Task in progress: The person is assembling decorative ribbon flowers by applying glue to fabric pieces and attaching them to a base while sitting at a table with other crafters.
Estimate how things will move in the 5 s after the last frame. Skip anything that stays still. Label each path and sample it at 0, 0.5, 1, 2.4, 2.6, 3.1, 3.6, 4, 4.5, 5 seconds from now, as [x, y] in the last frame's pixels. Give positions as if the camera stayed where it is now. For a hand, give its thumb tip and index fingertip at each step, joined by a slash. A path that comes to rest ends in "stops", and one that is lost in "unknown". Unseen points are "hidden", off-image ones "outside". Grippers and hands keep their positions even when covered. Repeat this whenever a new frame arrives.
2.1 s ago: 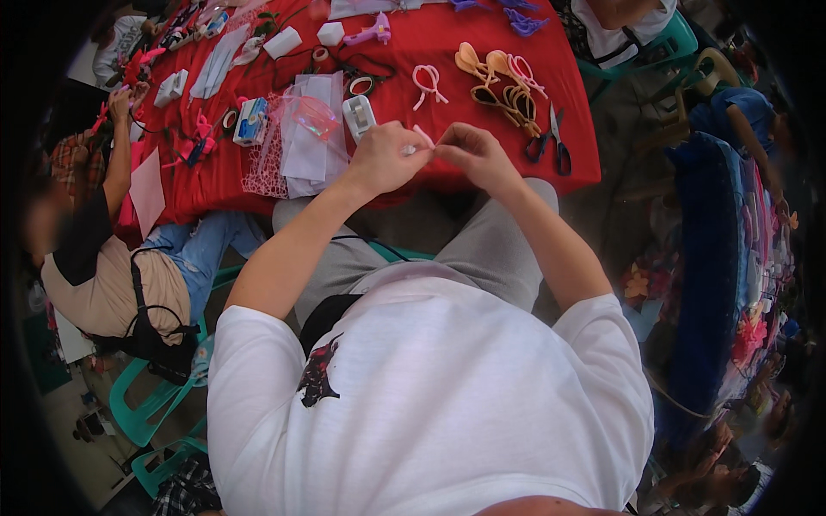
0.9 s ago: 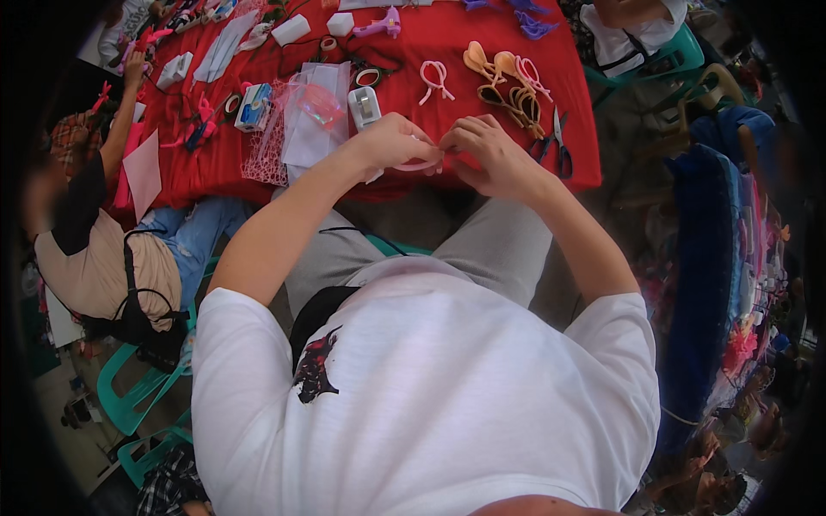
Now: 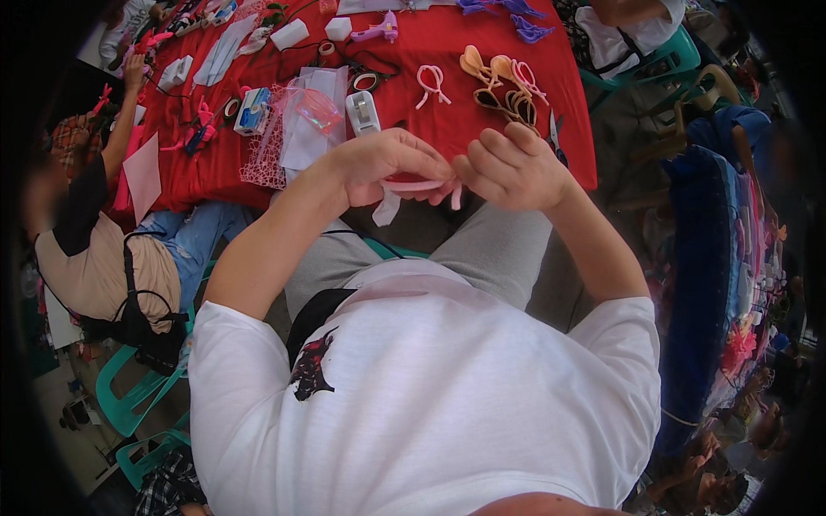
pink pipe-cleaner loop petal: [414, 184] [426, 180] [413, 152] [442, 122] [435, 122] [454, 112] [459, 116] [471, 114] stops
crumpled white tissue: [387, 205] [407, 149] [371, 177] [392, 153] [411, 152] [403, 151] [415, 165] [414, 138] [419, 175] [422, 140]
left hand: [443, 167]/[449, 181] [452, 165]/[452, 177] [436, 136]/[441, 143] [425, 121]/[425, 121] [435, 123]/[431, 121] [440, 122]/[440, 120] [433, 136]/[437, 127] [444, 134]/[444, 124] stops
right hand: [473, 170]/[464, 160] [470, 170]/[471, 158] [456, 133]/[457, 109] [463, 138]/[467, 137] [451, 143]/[454, 144] [460, 119]/[462, 127] [462, 125]/[463, 130] [461, 132]/[461, 130] [465, 133]/[460, 133] [469, 129]/[479, 127]

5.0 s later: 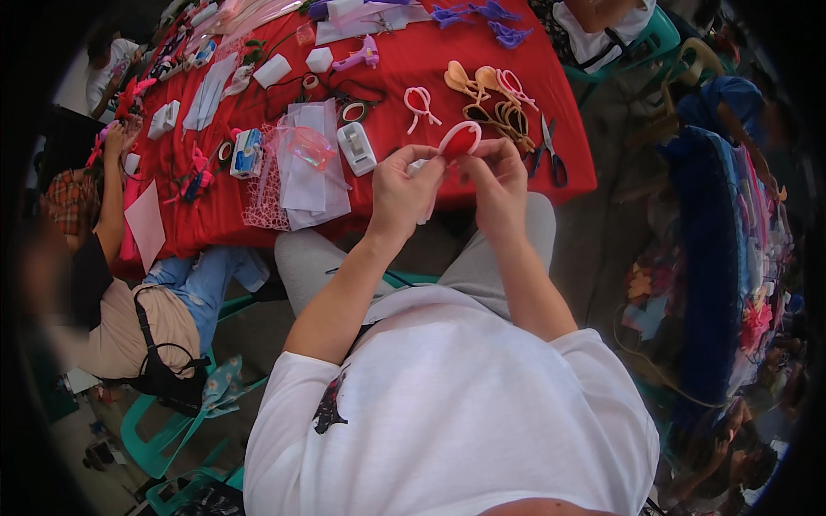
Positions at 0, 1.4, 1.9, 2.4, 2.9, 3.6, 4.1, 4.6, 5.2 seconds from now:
right hand: [464, 155]/[474, 151] [461, 158]/[469, 143] [460, 154]/[470, 138] [454, 150]/[464, 147] [462, 152]/[471, 138] [464, 153]/[473, 135] [462, 150]/[470, 134] [464, 154]/[471, 131] [452, 155]/[467, 152]

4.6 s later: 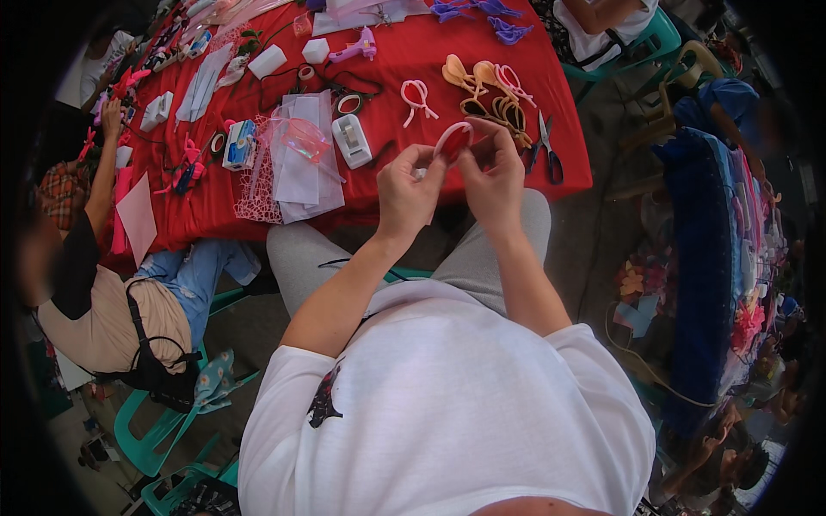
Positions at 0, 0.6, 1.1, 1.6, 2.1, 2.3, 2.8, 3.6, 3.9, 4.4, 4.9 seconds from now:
pink pipe-cleaner loop petal: [453, 141] [459, 144] [459, 139] [456, 132] [451, 121] [450, 120] [450, 126] [457, 127] [463, 132] [464, 129] [467, 140]
right hand: [463, 149]/[470, 126] [451, 149]/[465, 147] [462, 132]/[476, 128] [456, 137]/[471, 133] [458, 133]/[475, 102] [452, 135]/[468, 110] [457, 135]/[464, 113] [472, 128]/[476, 113] [476, 134]/[474, 126] [474, 130]/[474, 121] [475, 141]/[480, 111]

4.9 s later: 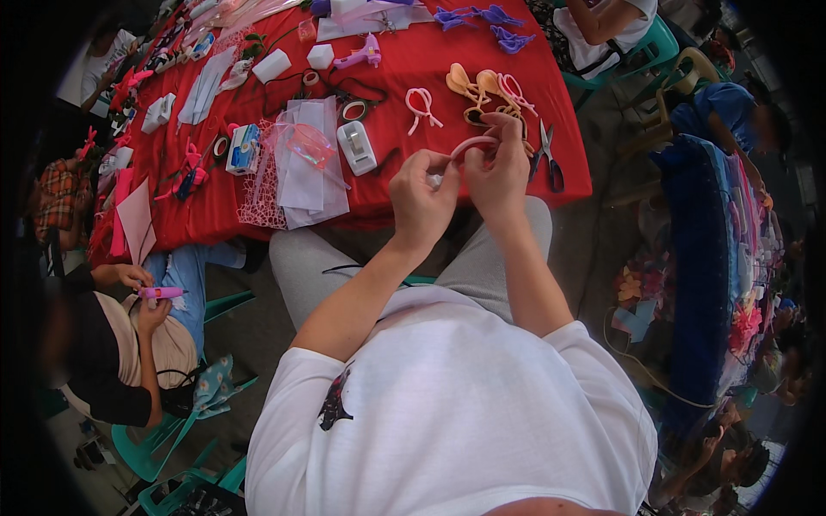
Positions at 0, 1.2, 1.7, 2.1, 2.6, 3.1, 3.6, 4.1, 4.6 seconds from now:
pink pipe-cleaner loop petal: [472, 150] [460, 150] [455, 142] [482, 156] [483, 143] [489, 133] [464, 149] [463, 147] [455, 143]
crumpled white tissue: [434, 181] [423, 181] [417, 179] [431, 193] [433, 198] [438, 194] [423, 185] [434, 188] [426, 190]
left hand: [454, 165]/[446, 164] [446, 166]/[446, 170] [439, 161]/[437, 161] [448, 160]/[447, 153] [461, 171]/[452, 167] [468, 172]/[463, 158] [445, 141]/[445, 133] [446, 142]/[452, 133] [438, 147]/[439, 141]
right hand: [481, 150]/[486, 121] [468, 142]/[479, 140] [455, 150]/[477, 125] [473, 167]/[468, 147] [468, 173]/[457, 157] [481, 166]/[474, 160] [472, 172]/[468, 172] [486, 166]/[472, 165] [474, 162]/[463, 164]

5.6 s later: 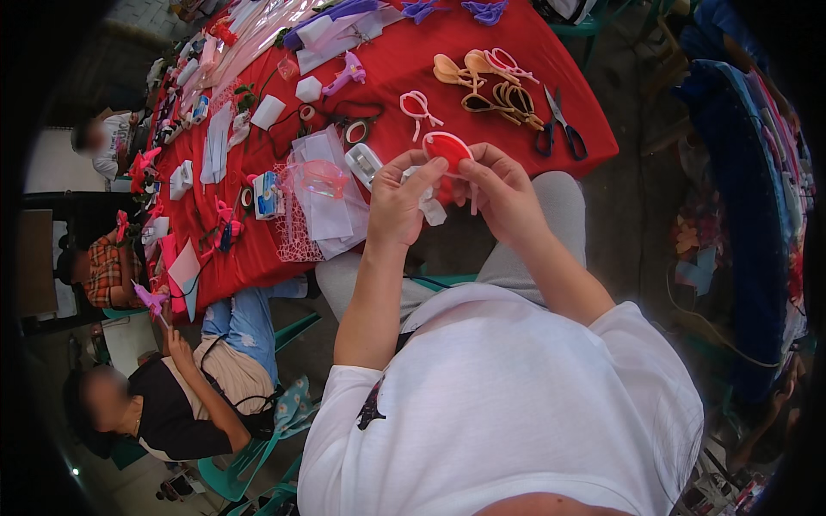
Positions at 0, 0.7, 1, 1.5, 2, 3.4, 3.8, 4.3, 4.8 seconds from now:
left hand: [436, 161]/[437, 153] [435, 158]/[433, 155] [437, 160]/[427, 161] [442, 162]/[427, 164] [441, 164]/[427, 167] [445, 170]/[422, 147] [442, 162]/[421, 137] [431, 159]/[420, 138] [425, 159]/[413, 145]
right hand: [464, 162]/[458, 160] [468, 157]/[465, 158] [467, 159]/[463, 163] [464, 164]/[465, 165] [462, 166]/[465, 167] [464, 166]/[465, 166] [462, 175]/[464, 173] [461, 181]/[463, 184] [462, 179]/[462, 177]

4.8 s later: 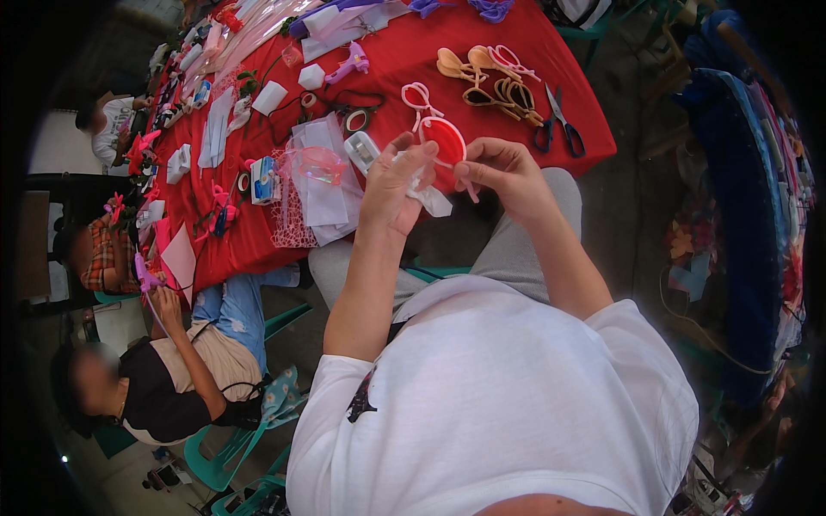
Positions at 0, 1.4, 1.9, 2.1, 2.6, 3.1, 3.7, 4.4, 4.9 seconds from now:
left hand: [425, 146]/[413, 133] [444, 154]/[429, 133] [422, 142]/[423, 126] [424, 145]/[418, 126] [423, 144]/[409, 127] [436, 153]/[418, 131] [437, 150]/[416, 124] [424, 146]/[410, 127] [418, 140]/[409, 127]

